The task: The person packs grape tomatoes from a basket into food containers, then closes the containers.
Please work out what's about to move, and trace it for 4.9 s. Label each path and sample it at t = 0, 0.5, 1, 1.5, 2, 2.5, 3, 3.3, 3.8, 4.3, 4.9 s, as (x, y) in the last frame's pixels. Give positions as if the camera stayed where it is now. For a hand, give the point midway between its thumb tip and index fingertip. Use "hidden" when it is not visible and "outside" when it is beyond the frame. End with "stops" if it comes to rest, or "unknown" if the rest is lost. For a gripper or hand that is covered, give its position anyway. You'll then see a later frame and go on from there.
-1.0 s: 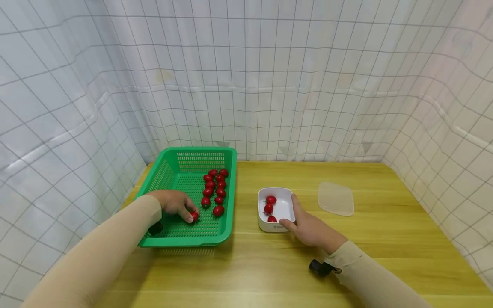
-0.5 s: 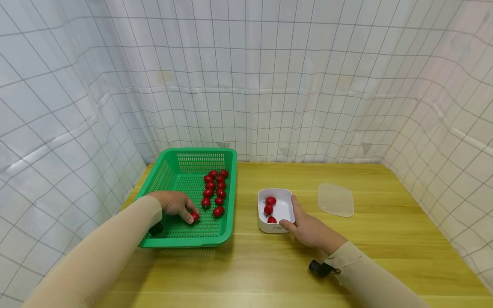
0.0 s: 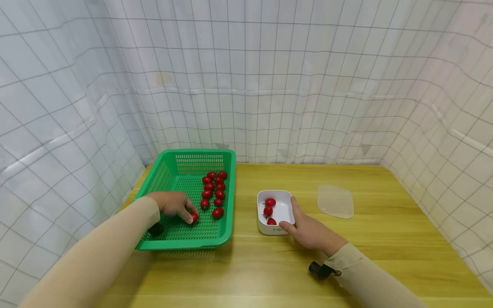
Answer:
red grape tomato: (194, 218) (194, 201) (202, 180) (232, 178) (255, 181) (266, 186) (269, 186) (271, 188) (285, 212) stops
left hand: (188, 219) (190, 202) (199, 182) (227, 180) (247, 184) (258, 189) (261, 190) (263, 191) (262, 187) (219, 166) (198, 177)

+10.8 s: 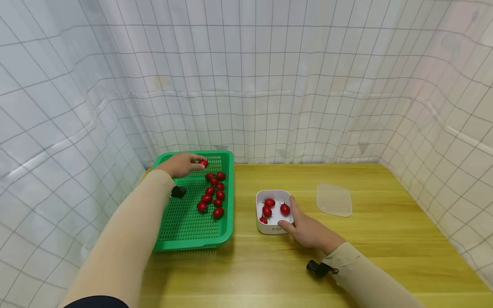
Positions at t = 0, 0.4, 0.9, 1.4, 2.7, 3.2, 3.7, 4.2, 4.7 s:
red grape tomato: (203, 163) (217, 161) (245, 173) (260, 181) (270, 188) (283, 218) stops
left hand: (198, 164) (212, 162) (242, 174) (256, 185) (267, 193) (265, 191) (231, 164) (202, 174) (204, 177)

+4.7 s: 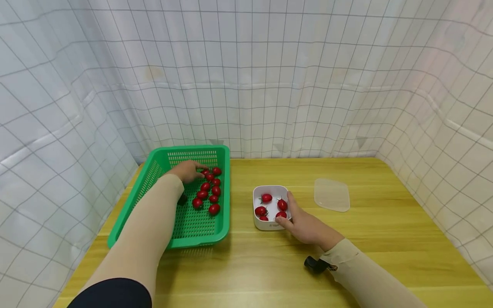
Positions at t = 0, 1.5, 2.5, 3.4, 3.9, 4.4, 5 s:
red grape tomato: (206, 172) (204, 178) (205, 179) (205, 180) (204, 175) (201, 165) (205, 159)
left hand: (199, 173) (198, 178) (198, 179) (199, 181) (197, 176) (194, 166) (199, 161)

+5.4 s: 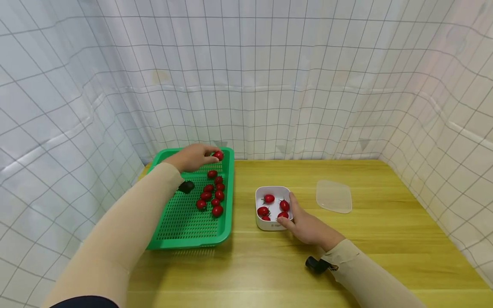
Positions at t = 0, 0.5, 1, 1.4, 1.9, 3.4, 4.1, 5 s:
red grape tomato: (219, 156) (239, 159) (256, 171) (264, 180) (265, 183) (271, 190) (272, 219) (272, 219)
left hand: (212, 157) (233, 160) (250, 173) (258, 184) (261, 187) (266, 188) (244, 161) (208, 172)

